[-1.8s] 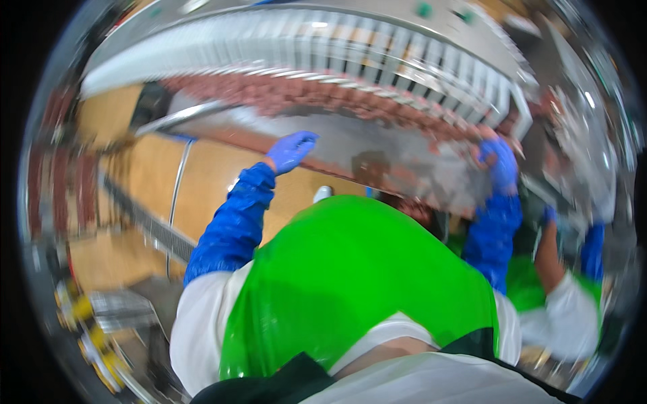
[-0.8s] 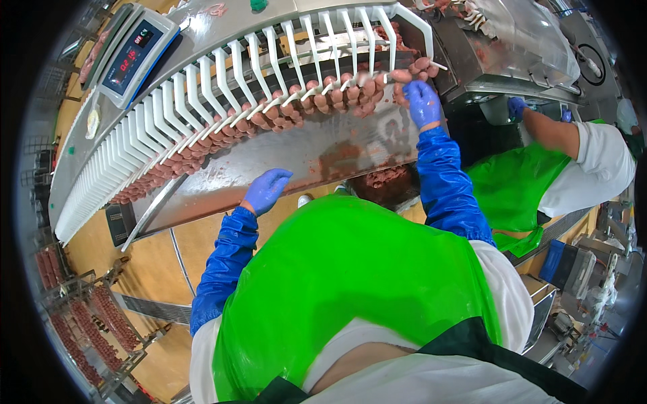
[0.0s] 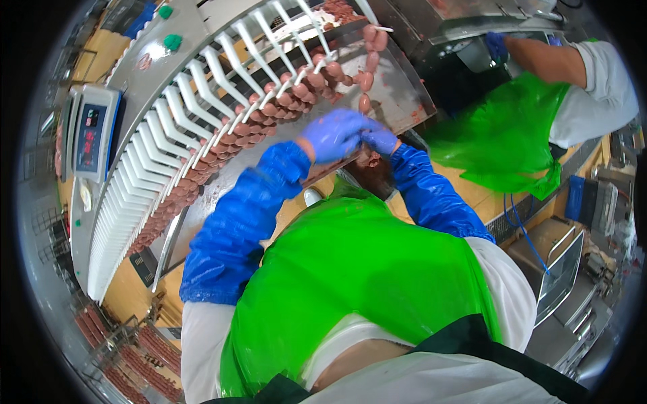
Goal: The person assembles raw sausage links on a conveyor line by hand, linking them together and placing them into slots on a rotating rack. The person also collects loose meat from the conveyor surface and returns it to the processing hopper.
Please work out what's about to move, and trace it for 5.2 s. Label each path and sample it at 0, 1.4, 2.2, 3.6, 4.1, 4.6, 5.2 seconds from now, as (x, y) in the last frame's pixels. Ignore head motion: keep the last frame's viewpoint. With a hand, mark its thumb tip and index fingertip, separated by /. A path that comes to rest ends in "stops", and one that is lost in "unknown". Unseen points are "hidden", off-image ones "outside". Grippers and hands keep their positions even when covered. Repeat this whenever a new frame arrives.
long chain of raw sausage links: (365, 101) (363, 65) (374, 71) (363, 52) stops
short string of raw sausage links: (59, 149) (59, 149) (59, 149) (59, 149) (72, 233) (98, 293) hidden
left hand: (357, 139)/(369, 128) (355, 70)/(373, 77) (366, 95)/(366, 84) (56, 160)/(47, 154) (34, 166)/(35, 158) (78, 290)/(77, 284) (120, 250)/(116, 248)
right hand: (356, 136)/(354, 132) (375, 61)/(377, 50) (378, 87)/(374, 86) (424, 107)/(422, 100) (414, 111)/(410, 104) (406, 133)/(408, 127) (433, 124)/(436, 123)

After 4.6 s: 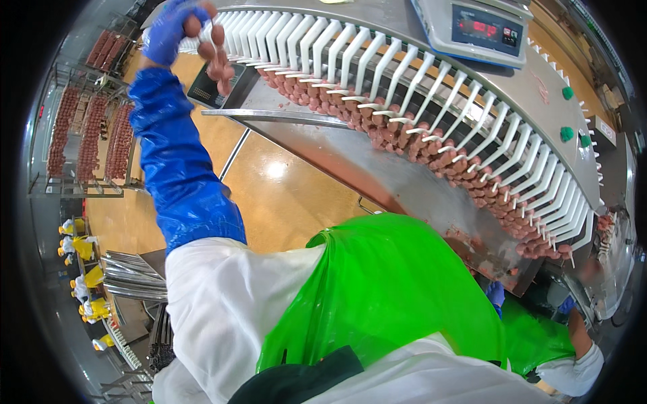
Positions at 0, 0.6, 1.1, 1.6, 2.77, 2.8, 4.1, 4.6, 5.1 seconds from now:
long chain of raw sausage links: (541, 248) (541, 248) (541, 248) (541, 248) (504, 237) (502, 237) (573, 300) (547, 272) (524, 254)
left hand: (193, 8)/(200, 3) (250, 55)/(245, 48) (272, 120)/(264, 112) (275, 179)/(273, 178) (392, 200)/(392, 198) (413, 200)/(414, 197) (516, 280)/(518, 274) (526, 255)/(517, 255) (522, 254)/(515, 253)
right hand: (492, 282)/(494, 280) (507, 296)/(506, 297) (540, 278)/(541, 272) (569, 249)/(570, 240) (484, 243)/(487, 240) (480, 246)/(486, 242) unknown

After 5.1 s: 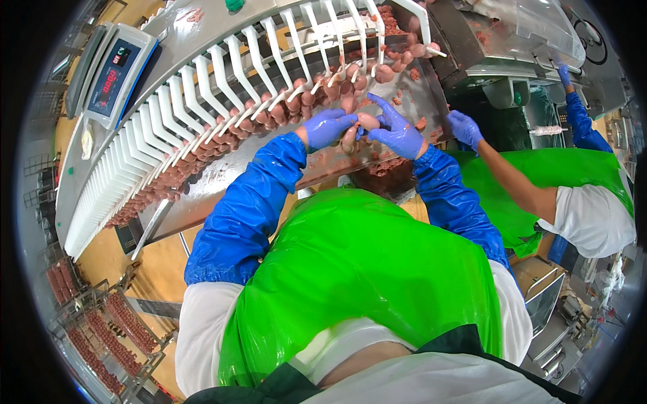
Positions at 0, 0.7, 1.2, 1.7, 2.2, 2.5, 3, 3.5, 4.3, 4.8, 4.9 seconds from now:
long chain of raw sausage links: (362, 122) (344, 112) (351, 90) (381, 66) stops
loose raw meat scraps: (376, 137) (376, 137) (376, 137) (376, 137) (376, 137) (376, 137) (374, 142) (371, 147) (432, 156) hidden hidden
left hand: (357, 126)/(357, 131) (330, 116)/(346, 115) (337, 131)/(329, 112) (297, 174)/(285, 156) (299, 181)/(287, 161) (299, 183)/(287, 162) (303, 176)/(292, 158) (321, 161)/(309, 144) (422, 130)/(425, 121) (339, 118)/(343, 111) (342, 116)/(346, 110)
right hand: (372, 134)/(371, 95) (379, 135)/(362, 109) (368, 79)/(356, 64) (415, 115)/(429, 104) (416, 71)/(427, 62) (381, 85)/(382, 74) (348, 111)/(346, 107) (368, 142)/(367, 140) (445, 150)/(440, 149) (442, 247)/(439, 245) (441, 254)/(438, 251)

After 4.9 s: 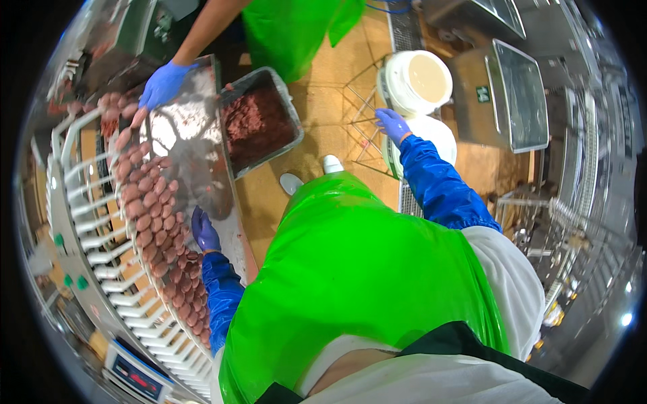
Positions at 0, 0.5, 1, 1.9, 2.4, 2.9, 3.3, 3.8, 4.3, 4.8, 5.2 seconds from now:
long chain of raw sausage links: (139, 172) (139, 172) (139, 172) (139, 172) (139, 172) (134, 103) (150, 121) (159, 146) (162, 119) (170, 166) (164, 174)
left hand: (203, 214)/(198, 206) (245, 149)/(243, 137) (359, 145)/(359, 140) (255, 248)/(255, 251) (242, 281)/(239, 277) (224, 261)/(223, 256) (187, 111)/(194, 106) (189, 130)/(196, 132) (175, 123)/(183, 126) (178, 193)/(188, 189) (184, 175)/(192, 181)
right hand: (378, 113)/(376, 112) (405, 144)/(403, 145) (418, 136)/(414, 141) (268, 133)/(257, 129) (138, 79)/(120, 56) (139, 102)/(141, 106) (196, 109)/(194, 108) (186, 92)/(180, 88) (173, 98)/(179, 99) (150, 133)/(151, 137) (170, 156)/(175, 160)

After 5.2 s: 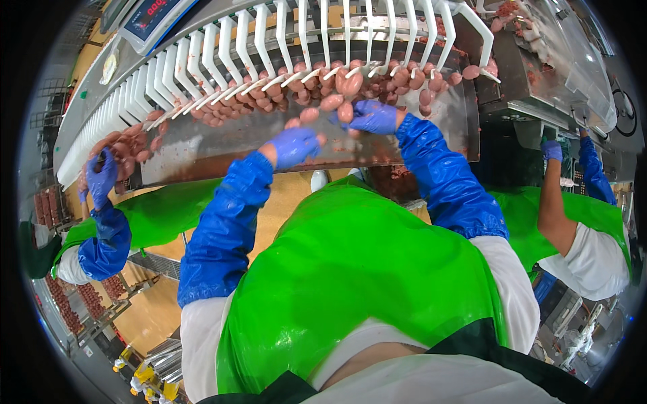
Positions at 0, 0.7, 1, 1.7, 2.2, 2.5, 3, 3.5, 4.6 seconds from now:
long chain of raw sausage links: (326, 107) (332, 112) (330, 108) (376, 107) (340, 123) (355, 99) (360, 124) (355, 138) (377, 128)
left hand: (321, 143)/(314, 147) (327, 136)/(318, 131) (325, 138)/(323, 122) (399, 140)/(394, 139) (310, 156)/(317, 155) (337, 113)/(346, 111) (332, 77)/(347, 82) (353, 152)/(363, 138) (371, 133)/(374, 129)
right hand: (344, 123)/(340, 123) (371, 119)/(369, 112) (362, 110)/(365, 101) (406, 128)/(407, 124) (355, 117)/(344, 121) (348, 121)/(343, 131) (409, 192)/(408, 192) (362, 158)/(359, 135) (380, 114)/(356, 98)

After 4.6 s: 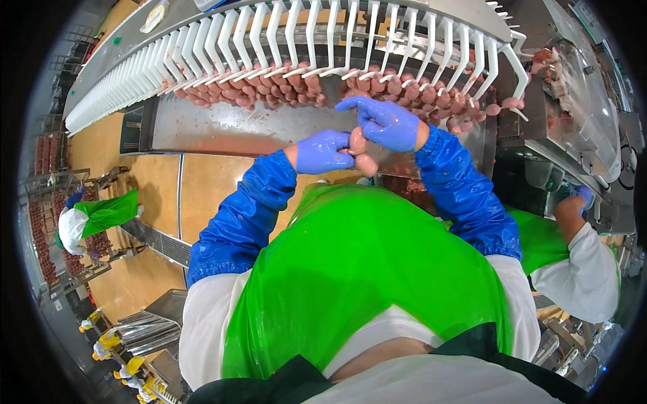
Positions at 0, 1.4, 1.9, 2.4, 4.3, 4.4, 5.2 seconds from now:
long chain of raw sausage links: (359, 141) (337, 109) (332, 77) (362, 102) (345, 86) (344, 86) (333, 93)
short string of raw sausage links: hidden hidden (296, 116) (351, 149) outside outside outside
left hand: (353, 146)/(357, 143) (338, 118)/(341, 127) (255, 126)/(259, 131) (359, 137)/(362, 139) (342, 89)/(344, 86) (340, 91)/(344, 89) (326, 116)/(334, 89)
right hand: (365, 128)/(343, 107) (345, 119)/(341, 102) (345, 117)/(344, 112) (359, 140)/(361, 137) unknown

